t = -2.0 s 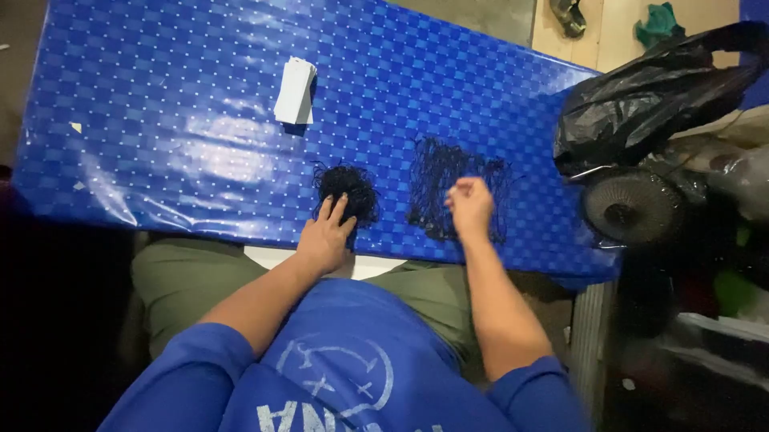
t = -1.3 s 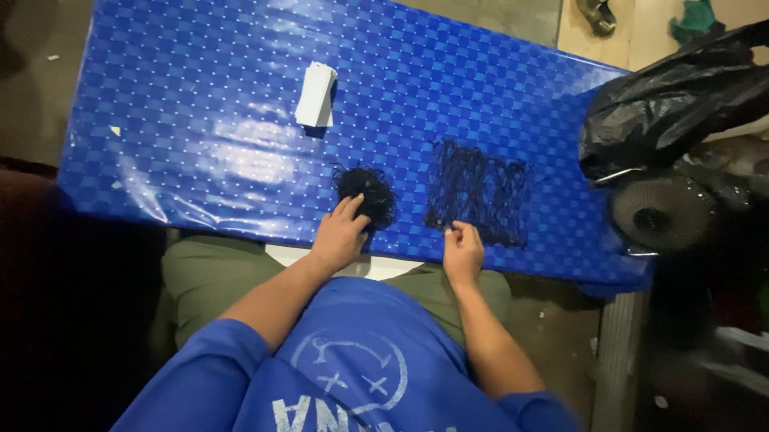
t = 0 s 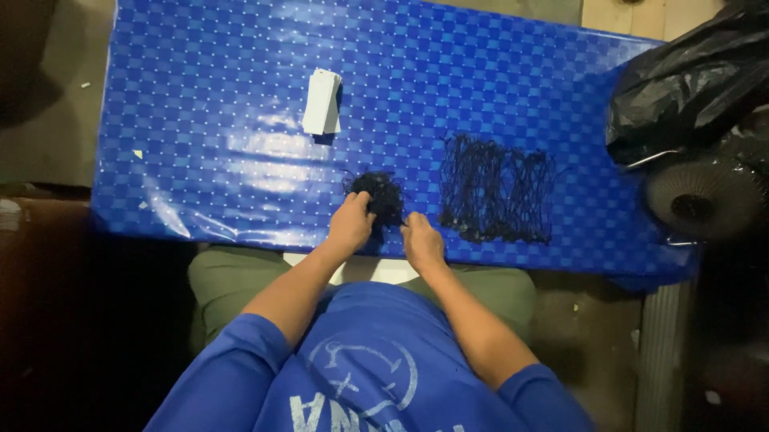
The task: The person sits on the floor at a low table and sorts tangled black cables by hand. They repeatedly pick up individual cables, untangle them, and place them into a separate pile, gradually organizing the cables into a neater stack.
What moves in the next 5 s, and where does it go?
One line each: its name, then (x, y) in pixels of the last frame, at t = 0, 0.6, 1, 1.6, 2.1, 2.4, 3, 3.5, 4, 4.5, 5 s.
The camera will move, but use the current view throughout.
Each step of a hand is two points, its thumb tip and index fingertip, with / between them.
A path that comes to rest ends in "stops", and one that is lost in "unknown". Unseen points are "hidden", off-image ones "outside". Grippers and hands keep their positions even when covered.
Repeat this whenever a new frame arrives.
thin black cable: (401, 221) (413, 220) (404, 221) (414, 209) (415, 209) (415, 221) (417, 220) (419, 224) stops
left hand: (371, 217)/(368, 206) (372, 210)/(371, 197) (372, 218)/(359, 190) (385, 230)/(376, 210) (382, 232)/(376, 212) (388, 221)/(377, 195) (408, 224)/(411, 219) (413, 236)/(416, 221) (413, 230)/(414, 231) (406, 225)/(409, 230) (413, 237)/(412, 230)
right hand: (403, 228)/(409, 226) (421, 219)/(422, 219) (413, 223)/(407, 215) (434, 225)/(429, 213) (438, 225)/(432, 213) (430, 228)/(425, 219) (429, 224)/(430, 217) (431, 221)/(429, 223) (427, 224)/(425, 226) (424, 223)/(419, 225) (429, 223)/(428, 223)

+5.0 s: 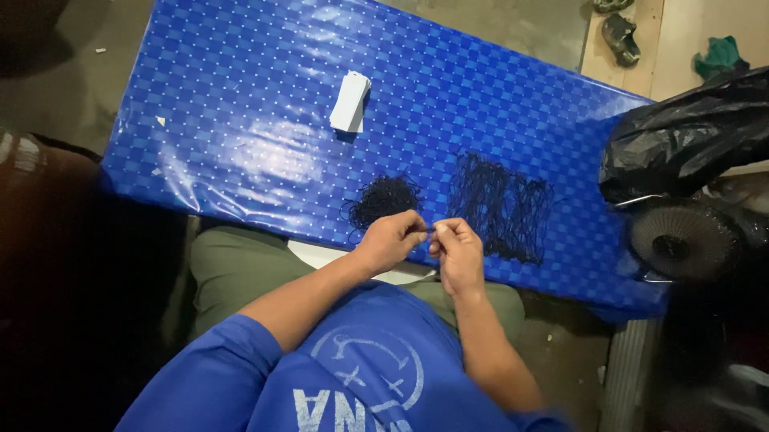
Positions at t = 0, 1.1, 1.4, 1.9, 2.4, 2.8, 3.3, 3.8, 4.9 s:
thin black cable: (430, 229) (416, 237) (426, 226) (432, 223) (427, 233) (450, 229) (466, 239) (480, 252) (519, 217)
left hand: (423, 237)/(422, 231) (401, 214)/(392, 217) (395, 212)/(395, 212) (389, 219)/(391, 192) (423, 236)/(436, 214) (413, 238)/(413, 238) (410, 246)/(410, 246) (419, 261)/(420, 249) (382, 256)/(389, 220)
right hand: (439, 226)/(437, 226) (426, 244)/(424, 250) (459, 243)/(453, 247) (458, 227)/(452, 228) (432, 233)/(429, 230) (494, 217)/(494, 213) (524, 227)/(527, 220) (533, 249)/(534, 239) (520, 218)/(519, 205)

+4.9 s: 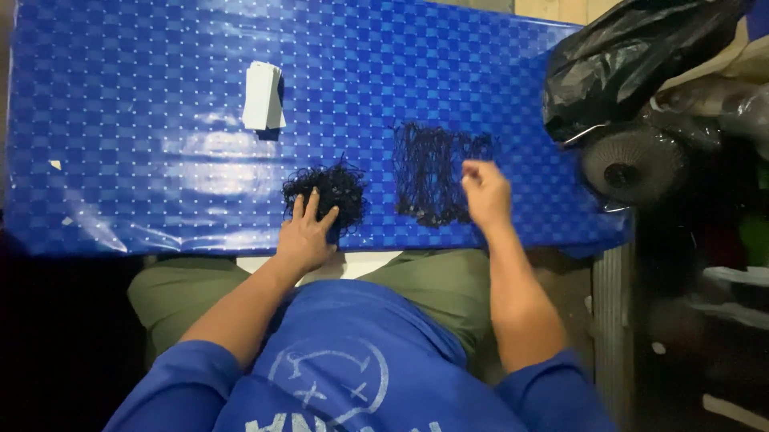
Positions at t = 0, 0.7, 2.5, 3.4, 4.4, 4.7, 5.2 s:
thin black cable: (466, 178) (452, 192) hidden hidden hidden hidden hidden
thin black cable: hidden hidden hidden (355, 180) (363, 188) (367, 192) (362, 202)
left hand: (335, 249)/(335, 211) (334, 250)/(333, 211) (329, 246)/(332, 208) (324, 242)/(334, 206) (315, 207)/(315, 205) (329, 199)/(323, 187) (339, 235)/(337, 216)
right hand: (467, 178)/(464, 166) (448, 218)/(444, 210) unknown

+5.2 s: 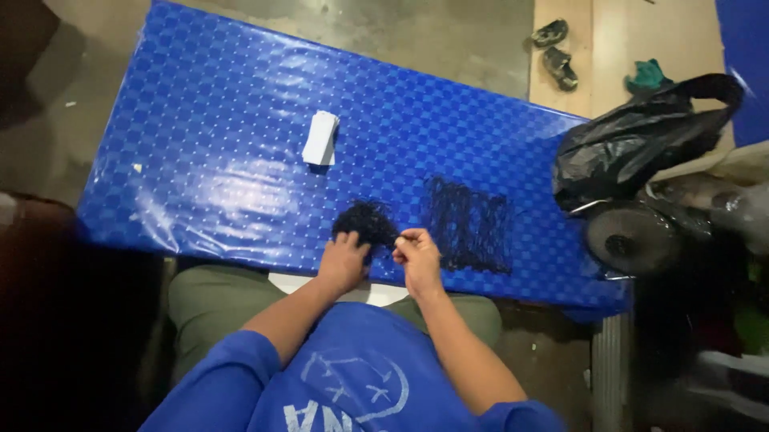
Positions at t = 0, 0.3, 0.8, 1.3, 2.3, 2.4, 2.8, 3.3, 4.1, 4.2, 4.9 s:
left hand: (366, 270)/(367, 251) (383, 238)/(382, 237) (380, 234)/(379, 235) (385, 223)/(386, 225) (370, 231)/(368, 233) (366, 227)/(360, 226) (390, 241)/(393, 239) (371, 230)/(374, 223) (393, 254)/(395, 251) (390, 247)/(391, 248) (383, 233)/(385, 241)
right hand: (398, 240)/(405, 235) (389, 251)/(391, 246) (395, 252)/(397, 246) (403, 250)/(407, 237) (400, 244)/(396, 240) (401, 245)/(396, 241) (395, 248)/(389, 248) (405, 242)/(398, 243) (425, 230)/(422, 223) (431, 228)/(429, 221) (387, 251)/(390, 243)

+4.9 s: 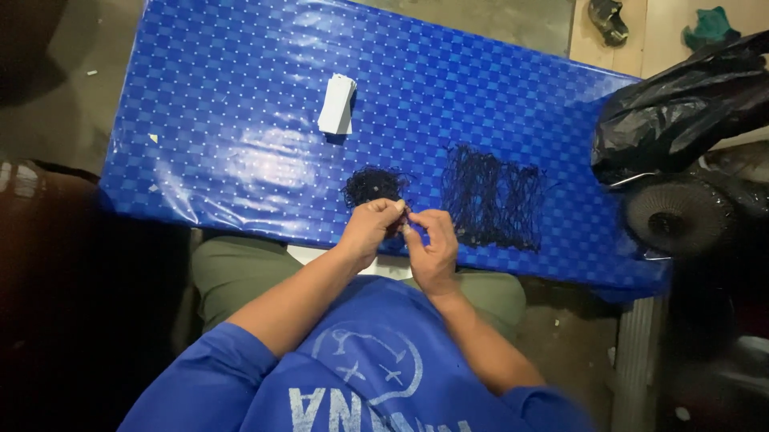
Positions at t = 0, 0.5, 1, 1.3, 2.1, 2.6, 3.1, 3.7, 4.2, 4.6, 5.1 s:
thin black cable: (406, 215) (406, 213) (409, 217) (411, 219) (416, 217) (408, 222) (408, 220) (417, 220) (419, 222) (422, 220) (414, 223)
left hand: (401, 205)/(404, 213) (405, 206)/(406, 218) (405, 209)/(412, 221) (410, 222)/(413, 224) (408, 215)/(411, 220) (406, 216)/(407, 222) (403, 212)/(406, 224) (407, 225)/(410, 225) (404, 223)/(406, 224) (411, 210)/(415, 181) (411, 225)/(414, 224)
right hand: (406, 225)/(409, 216) (407, 223)/(413, 217) (413, 221)/(417, 217) (413, 221)/(418, 219) (428, 220)/(426, 212) (411, 227)/(407, 232) (416, 222)/(413, 228) (434, 213)/(428, 219) (442, 213)/(435, 218) (443, 213)/(436, 214) (420, 222)/(416, 223)

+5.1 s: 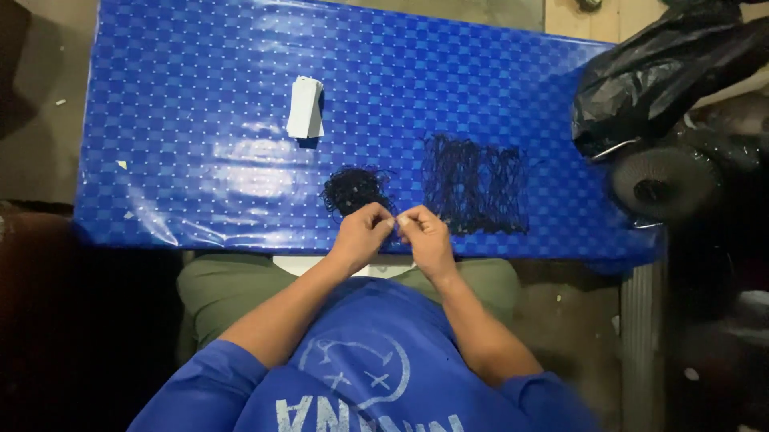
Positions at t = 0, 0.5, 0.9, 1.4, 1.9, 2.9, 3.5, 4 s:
tangled bundle of black cables: (356, 192) (356, 192) (356, 192) (356, 192) (356, 192) (362, 207) stops
thin black cable: (395, 222) (391, 229) (386, 227) (383, 230) (388, 226) (542, 194) (524, 193) (523, 197)
left hand: (393, 225)/(396, 223) (388, 227)/(388, 233) (388, 225)/(390, 225) (386, 226)/(381, 229) (378, 214)/(378, 221) (364, 247)/(366, 209) (358, 245)/(365, 208) (357, 242)/(364, 207)
right hand: (402, 220)/(398, 222) (401, 220)/(403, 211) (391, 227)/(387, 227) (381, 241)/(386, 230) (400, 231)/(399, 232) (557, 182)/(556, 189) (530, 215)/(527, 221) (523, 228)/(525, 229)

